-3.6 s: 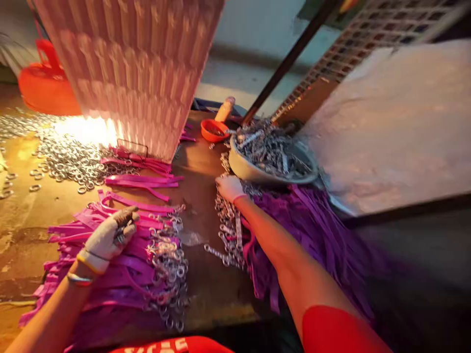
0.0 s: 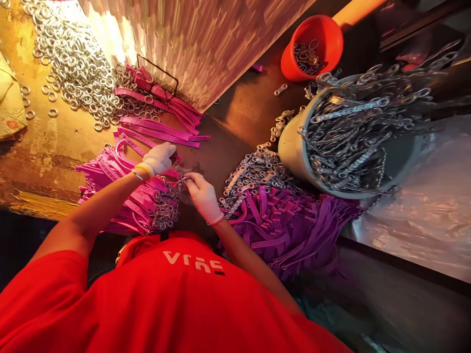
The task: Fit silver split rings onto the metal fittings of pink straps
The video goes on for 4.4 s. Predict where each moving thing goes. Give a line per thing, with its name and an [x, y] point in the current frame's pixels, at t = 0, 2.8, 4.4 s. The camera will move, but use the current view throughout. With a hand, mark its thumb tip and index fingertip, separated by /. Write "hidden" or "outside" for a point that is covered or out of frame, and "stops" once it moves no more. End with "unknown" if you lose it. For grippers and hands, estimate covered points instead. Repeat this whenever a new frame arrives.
left hand: [173, 159]/[174, 158] [126, 185]/[132, 180] [169, 250]/[167, 243]
right hand: [187, 181]/[182, 178] [215, 182]/[215, 178] [169, 230]/[165, 223]

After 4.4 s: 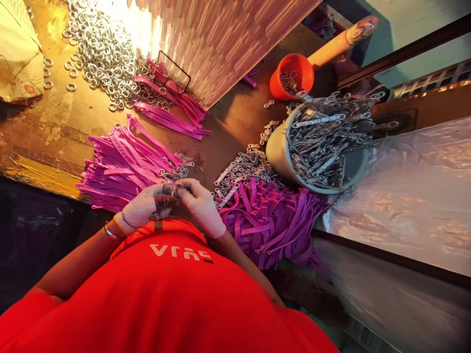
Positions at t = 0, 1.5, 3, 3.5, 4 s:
pink strap: [171, 125] hidden [155, 189] hidden hidden
silver metal fitting: [172, 188] [183, 158] [163, 189] hidden hidden
right hand: [179, 189]/[174, 186] [190, 157]/[185, 157] [162, 199]/[170, 195] [236, 158]/[233, 157] [236, 146]/[237, 147]

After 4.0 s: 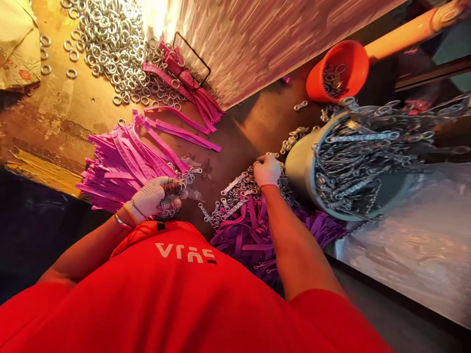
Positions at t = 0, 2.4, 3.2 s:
pink strap: [185, 136] [185, 126] [179, 177]
silver metal fitting: hidden [217, 176] [182, 189]
left hand: [186, 186]/[183, 191] [216, 144]/[214, 146] [173, 202]/[180, 206]
right hand: [252, 153]/[253, 155] [218, 180]/[213, 172] [186, 197]/[185, 186]

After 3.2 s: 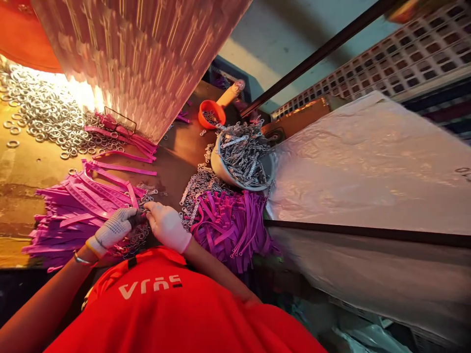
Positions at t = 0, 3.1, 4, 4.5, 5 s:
left hand: [138, 223]/[145, 225] [141, 204]/[143, 210] unknown
right hand: [147, 214]/[145, 207] [194, 173]/[197, 169] [147, 206]/[142, 201] [144, 202]/[145, 198] [150, 198]/[152, 196]

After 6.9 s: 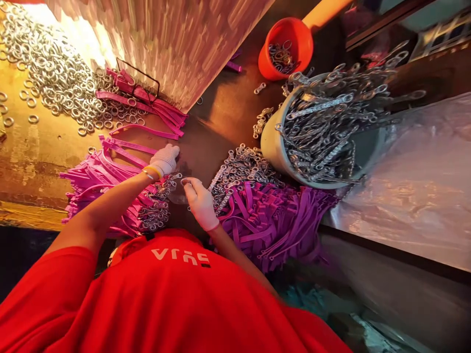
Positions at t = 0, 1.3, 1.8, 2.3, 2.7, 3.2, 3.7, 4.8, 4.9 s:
pink strap: [140, 148] [151, 196] hidden hidden hidden hidden hidden hidden hidden
pink strap: [146, 128] [146, 128] [146, 128] [146, 128] [146, 128] [146, 128] [146, 128] [148, 183] [148, 184]
silver metal fitting: [182, 181] [161, 211] hidden hidden hidden hidden hidden hidden hidden
silver metal fitting: hidden hidden hidden hidden hidden [145, 207] [156, 207] [159, 185] [159, 186]
left hand: [176, 160]/[178, 159] [157, 224]/[163, 225] [104, 194]/[114, 181] unknown
right hand: [187, 185]/[182, 182] [155, 226]/[166, 216] [204, 152]/[209, 154] [235, 143]/[241, 141] [230, 149]/[229, 149] [157, 209]/[151, 202] [159, 207]/[167, 217] [164, 190]/[160, 187] [165, 192]/[162, 189]

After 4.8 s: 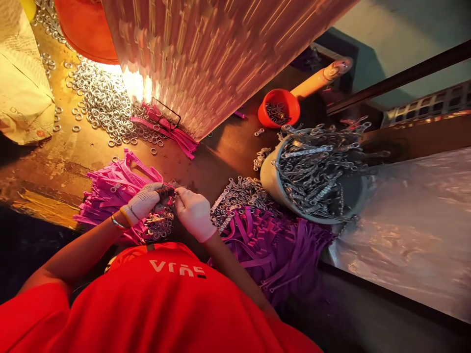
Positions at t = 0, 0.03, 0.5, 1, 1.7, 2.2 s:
pink strap: [165, 188] [165, 189] [167, 215] [166, 228] [175, 229] [156, 202]
silver metal fitting: [174, 192] [173, 193] [173, 213] [174, 227] [183, 227] [181, 213]
left hand: [172, 193]/[167, 199] [171, 195]/[168, 202] [165, 226]/[167, 228] [167, 237]/[167, 239] [172, 229]/[174, 229] [140, 201]/[136, 198]
right hand: [177, 197]/[174, 194] [178, 199]/[175, 196] [178, 219]/[176, 214] [175, 236]/[172, 221] [176, 229]/[186, 229] [173, 214]/[181, 210]

